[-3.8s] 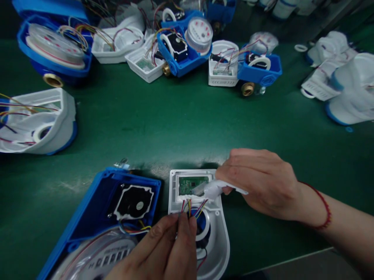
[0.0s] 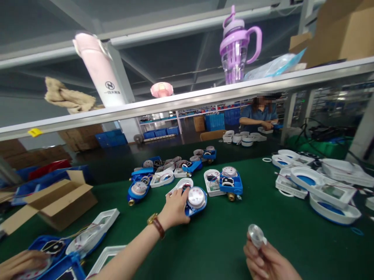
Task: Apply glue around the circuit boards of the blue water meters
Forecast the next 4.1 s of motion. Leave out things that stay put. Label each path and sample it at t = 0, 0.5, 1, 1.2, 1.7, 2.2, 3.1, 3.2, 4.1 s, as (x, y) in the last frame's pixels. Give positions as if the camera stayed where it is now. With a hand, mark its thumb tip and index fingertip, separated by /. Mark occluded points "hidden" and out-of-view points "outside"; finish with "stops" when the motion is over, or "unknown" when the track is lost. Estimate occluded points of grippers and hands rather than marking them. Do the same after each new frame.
white glue tube: hidden (202, 245) (204, 254) outside (227, 273) (224, 279) outside outside outside
blue water meter: (192, 200) outside outside outside outside stops
white meter cover with circuit board: (178, 189) (170, 269) outside outside outside outside outside outside outside
left hand: (190, 213)/(190, 192) outside outside outside outside outside outside outside outside

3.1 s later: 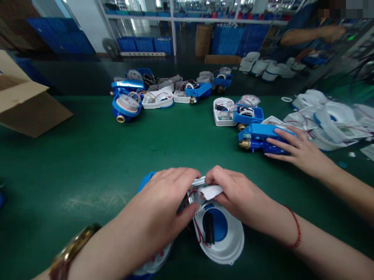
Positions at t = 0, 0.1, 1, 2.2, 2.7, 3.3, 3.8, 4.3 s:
white glue tube: (210, 191) (210, 192) (201, 207) (207, 198) (210, 195) (214, 195) (215, 193) (225, 190)
white meter cover with circuit board: (216, 222) (219, 222) (221, 230) (215, 219) (214, 218) (213, 217) (212, 214) (211, 214)
left hand: (195, 204)/(202, 189) (199, 207)/(204, 193) (198, 214)/(198, 213) (183, 196)/(188, 200) unknown
right hand: (206, 194)/(201, 189) (202, 197)/(198, 185) (210, 211)/(203, 201) (210, 200)/(208, 200) (218, 195)/(208, 194) (224, 197)/(213, 195) (224, 194)/(213, 193) (236, 191)/(223, 191)

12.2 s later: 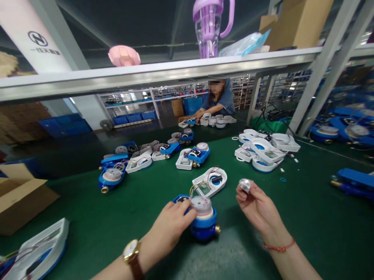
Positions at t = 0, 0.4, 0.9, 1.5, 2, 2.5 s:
white glue tube: (245, 186) (196, 192) (195, 250) (214, 218) (204, 228) (193, 228)
blue water meter: (199, 217) outside (124, 279) outside stops
white meter cover with circuit board: (210, 182) (163, 229) (156, 272) (170, 267) (172, 255) (173, 258)
left hand: (181, 221)/(194, 217) (88, 278)/(115, 271) (127, 240)/(133, 239) (167, 251)/(180, 240) (163, 246)/(158, 259) (165, 248)/(164, 248)
right hand: (246, 185)/(248, 185) (195, 188)/(198, 188) (196, 238)/(199, 239) (211, 219)/(215, 217) (205, 226)/(208, 229) (194, 221)/(193, 226)

